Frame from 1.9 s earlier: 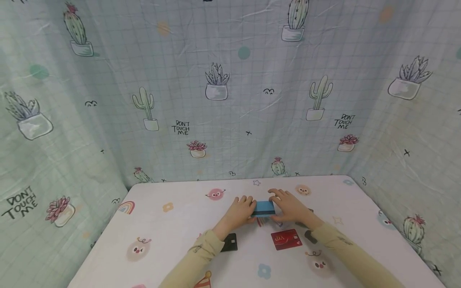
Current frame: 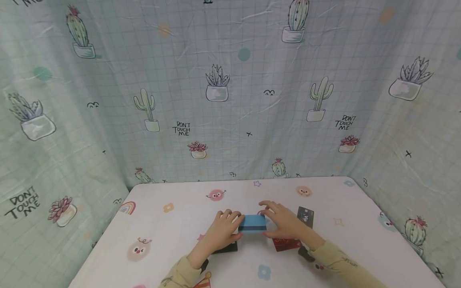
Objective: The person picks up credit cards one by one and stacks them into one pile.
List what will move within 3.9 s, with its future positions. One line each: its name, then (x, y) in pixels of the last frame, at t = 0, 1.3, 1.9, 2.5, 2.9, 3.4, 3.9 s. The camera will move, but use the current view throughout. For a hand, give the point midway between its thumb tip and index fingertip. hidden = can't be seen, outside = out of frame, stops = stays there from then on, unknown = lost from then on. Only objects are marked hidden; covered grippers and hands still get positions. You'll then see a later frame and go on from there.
blue card with black stripe: (252, 224) (234, 233) (227, 237) (223, 241) (223, 243) stops
left hand: (242, 226) (225, 235) (217, 240) (213, 245) stops
right hand: (260, 225) (244, 234) (236, 238) (231, 242) stops

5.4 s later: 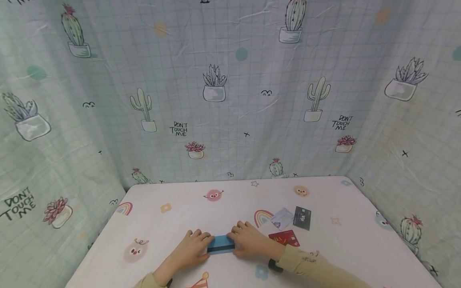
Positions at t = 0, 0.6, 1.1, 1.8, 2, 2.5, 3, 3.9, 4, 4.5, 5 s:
left hand: (211, 248) (211, 247) (213, 246) (223, 245) (225, 245) (237, 250) (254, 253) (276, 250) (276, 249) stops
right hand: (228, 246) (230, 246) (239, 247) (258, 241) (263, 239) (272, 240) (281, 241) (289, 240) stops

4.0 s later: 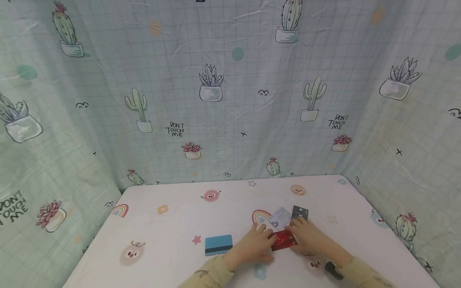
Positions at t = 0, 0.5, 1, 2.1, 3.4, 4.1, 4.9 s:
left hand: (274, 249) (273, 246) (274, 246) (274, 244) (272, 243) (270, 241) (267, 241)

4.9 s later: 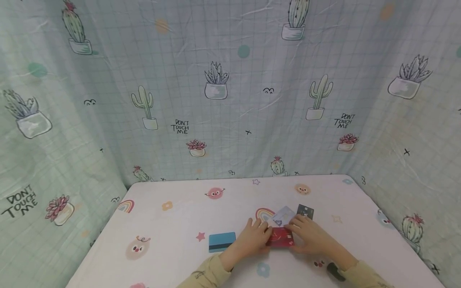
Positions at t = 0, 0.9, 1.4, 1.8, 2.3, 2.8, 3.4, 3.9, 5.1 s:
red VIP card: (280, 237) (273, 239) (267, 239) (261, 237) (253, 238) (247, 238) (243, 241) (239, 242) (224, 244)
left hand: (270, 240) (263, 243) (257, 243) (251, 242) (242, 242) (238, 242) (232, 243) (229, 245) (214, 248)
right hand: (286, 239) (279, 240) (274, 240) (268, 238) (260, 240) (256, 240) (250, 241) (246, 242) (233, 244)

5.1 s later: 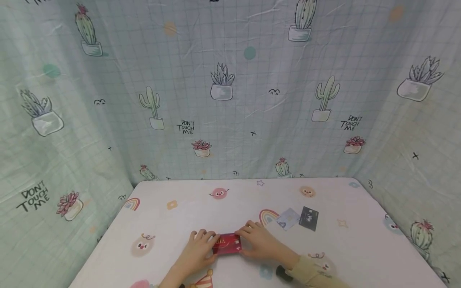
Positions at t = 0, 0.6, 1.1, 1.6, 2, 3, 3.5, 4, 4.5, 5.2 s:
left hand: (217, 247) (215, 245) (216, 244) (217, 244) (217, 244) (216, 245) (217, 245) (217, 245) (220, 243) (238, 234)
right hand: (236, 244) (233, 243) (234, 243) (234, 243) (234, 243) (234, 244) (236, 245) (243, 246) (252, 242) (276, 226)

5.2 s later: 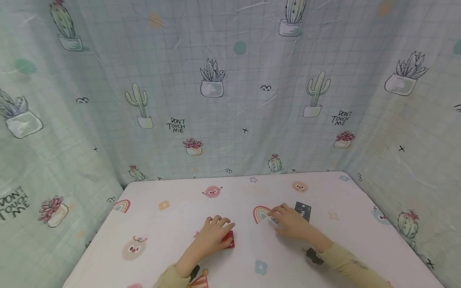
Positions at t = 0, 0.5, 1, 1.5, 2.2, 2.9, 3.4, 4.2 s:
left hand: (232, 232) (249, 231) (263, 226) (272, 222) stops
right hand: (270, 222) (282, 214) (288, 212) (287, 211) (285, 212) stops

